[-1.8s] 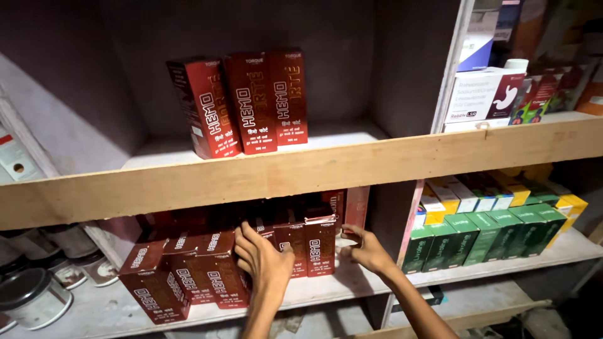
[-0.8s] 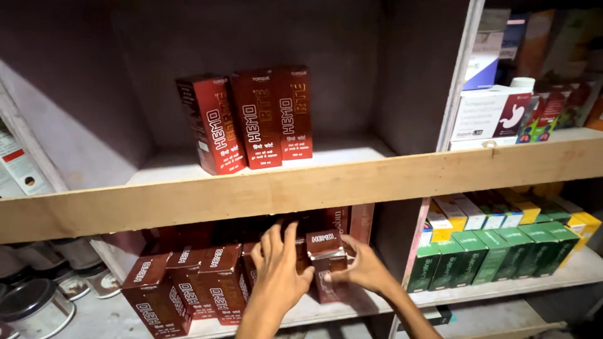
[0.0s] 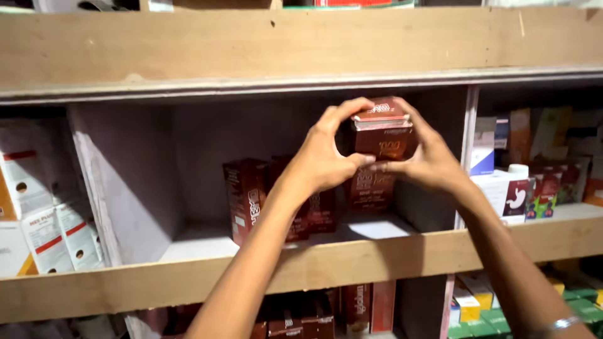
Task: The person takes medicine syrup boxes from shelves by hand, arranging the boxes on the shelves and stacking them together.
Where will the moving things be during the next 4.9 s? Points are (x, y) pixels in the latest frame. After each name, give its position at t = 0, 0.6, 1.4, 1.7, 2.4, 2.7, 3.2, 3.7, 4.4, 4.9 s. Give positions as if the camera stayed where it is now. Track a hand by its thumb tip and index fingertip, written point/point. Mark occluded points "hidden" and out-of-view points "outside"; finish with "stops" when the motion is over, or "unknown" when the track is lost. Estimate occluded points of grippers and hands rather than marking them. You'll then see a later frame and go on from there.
maroon Hemo Forte box: (377, 155) (342, 190) (332, 195) stops
maroon Hemo Forte box: hidden hidden outside outside (283, 247) (277, 187) (276, 216) (240, 211) stops
maroon Hemo Forte box: hidden hidden outside outside (362, 226) (324, 183) (316, 205) (311, 197) stops
maroon Hemo Forte box: outside outside outside outside outside outside outside outside (191, 318) (189, 182)
maroon Hemo Forte box: outside outside outside outside outside outside outside outside (285, 276) (240, 181)
left hand: (370, 159)/(370, 102) (338, 186)/(342, 147) outside/(271, 323) outside/(281, 331) unknown
right hand: (375, 170)/(392, 99) (348, 198)/(356, 182) outside/(326, 320) outside/(326, 331) (368, 256)/(371, 212) (319, 192)/(323, 161) (329, 220)/(339, 199) outside/(275, 319) (310, 320)/(313, 222) (248, 189)/(259, 116)

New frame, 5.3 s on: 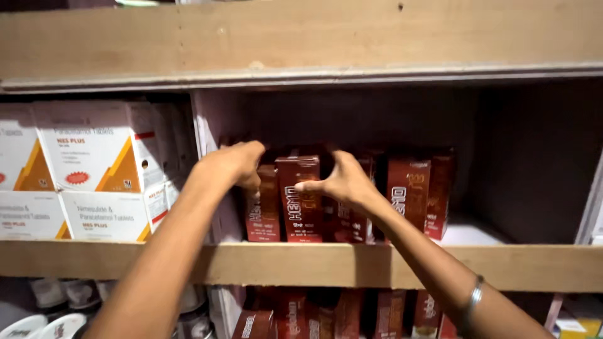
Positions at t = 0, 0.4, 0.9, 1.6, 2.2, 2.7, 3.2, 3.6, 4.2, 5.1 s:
maroon Hemo Forte box: (263, 202) (271, 220) (262, 210) (262, 210) (262, 210) (262, 210) hidden hidden hidden hidden
maroon Hemo Forte box: (301, 198) (306, 204) (303, 216) (303, 216) (303, 216) (303, 216) hidden hidden hidden hidden
maroon Hemo Forte box: (254, 326) (254, 326) (254, 326) outside outside (244, 113) (259, 196) (259, 215) (242, 201) (242, 201)
maroon Hemo Forte box: (320, 323) (320, 323) (320, 323) outside outside (352, 153) (304, 188) (302, 203) (295, 197) (295, 197)
left hand: (257, 196)/(262, 160) (281, 207)/(288, 178) (305, 336)/(312, 304) outside/(268, 323) outside/(272, 323) (219, 135)/(231, 29) (253, 181)/(263, 145) (265, 195)/(273, 172) (350, 335)/(346, 315) (379, 335)/(348, 312)
right hand: (299, 190)/(320, 149) (311, 200)/(325, 153) outside/(354, 317) outside/(344, 338) outside/(394, 321) (375, 163)/(383, 106) (305, 170)/(328, 150) (306, 208)/(326, 167) outside/(411, 321) outside/(403, 321)

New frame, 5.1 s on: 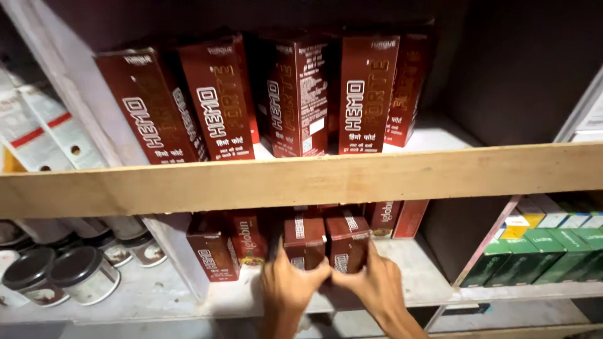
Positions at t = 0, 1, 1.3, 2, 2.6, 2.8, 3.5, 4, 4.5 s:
maroon Hemo Forte box: (304, 245) outside (462, 86) (442, 109) stops
maroon Hemo Forte box: (347, 242) outside (499, 94) (470, 130) stops
red iglobin syrup box: (383, 218) (383, 218) (383, 218) (383, 218) (383, 218) (395, 227) (391, 250) (409, 260) (405, 257)
left hand: (328, 260)/(298, 239) outside (513, 107)/(442, 36) (475, 207)/(468, 190) (395, 229)/(390, 197) (402, 223)/(395, 202) (391, 246)/(369, 218) (325, 201)/(316, 187) (327, 228)/(324, 198)
right hand: (331, 274)/(357, 242) outside (498, 124)/(516, 90) (512, 160)/(508, 150) (415, 237)/(425, 230) (403, 226)/(411, 217) (401, 263)/(414, 231) (410, 265)/(412, 248) (404, 264)/(407, 243)

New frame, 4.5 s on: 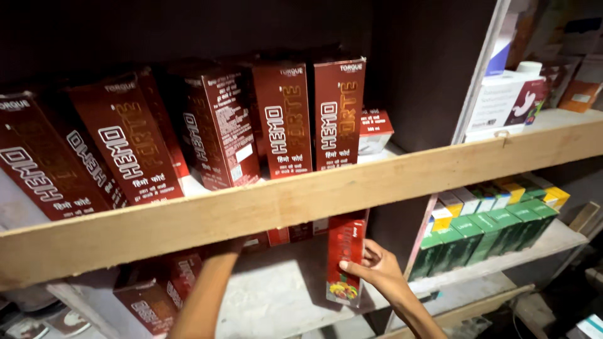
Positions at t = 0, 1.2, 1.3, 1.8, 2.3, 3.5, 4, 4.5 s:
red iglobin syrup box: (346, 258) (334, 263) (335, 266) (339, 261) (338, 261) (322, 261) (324, 257) (333, 254)
red iglobin syrup box: hidden (266, 274) (274, 271) (264, 281) (246, 277) hidden (226, 290) (238, 287)
left hand: (268, 242)/(261, 212) (279, 267)/(256, 230) (274, 259)/(249, 233) (262, 303)/(224, 289) (259, 299)/(235, 283) (264, 246)/(248, 229) (293, 220)/(273, 196) (260, 284)/(241, 270)
right hand: (345, 265)/(347, 243) (335, 268)/(335, 246) (335, 268)/(336, 245) (339, 264)/(340, 246) (340, 261)/(342, 242) (319, 257)/(325, 231) (318, 262)/(321, 235) (325, 262)/(326, 237)

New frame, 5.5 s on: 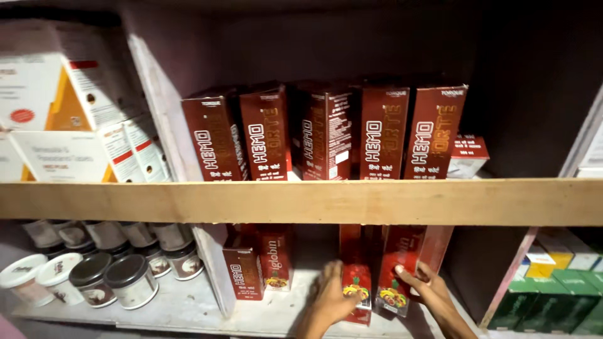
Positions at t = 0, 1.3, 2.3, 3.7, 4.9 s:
red iglobin syrup box: (398, 269) (409, 286) (410, 304) hidden hidden
red iglobin syrup box: (355, 268) (357, 276) (373, 299) hidden hidden
left hand: (359, 291)/(334, 260) (373, 287)/(357, 293) (379, 311)/(356, 307) unknown
right hand: (401, 271)/(402, 264) (417, 279)/(413, 279) (412, 294)/(405, 294) unknown

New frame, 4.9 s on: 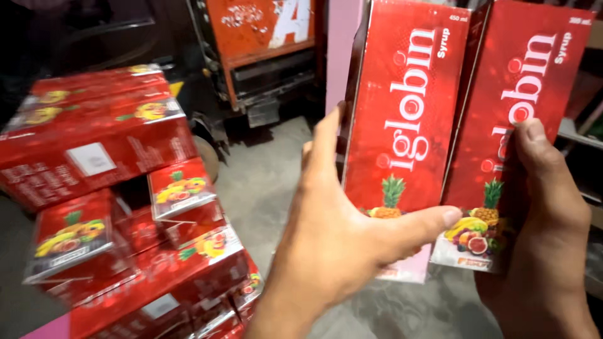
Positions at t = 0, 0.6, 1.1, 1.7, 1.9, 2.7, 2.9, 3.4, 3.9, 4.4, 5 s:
red iglobin syrup box: (509, 137) (181, 140) (147, 159) (149, 155) (143, 159) outside outside outside outside (25, 24) (28, 19)
red iglobin syrup box: (407, 139) (126, 152) (120, 169) (102, 169) (120, 171) (75, 143) stops
left hand: (447, 213)/(357, 97) outside outside/(6, 137) outside outside outside outside outside outside outside outside
right hand: (535, 123)/(492, 109) (182, 124)/(189, 119) (142, 139)/(160, 135) (150, 133)/(161, 144) (135, 134)/(156, 137) outside outside outside outside (51, 2)/outside (62, 11)/(78, 1)

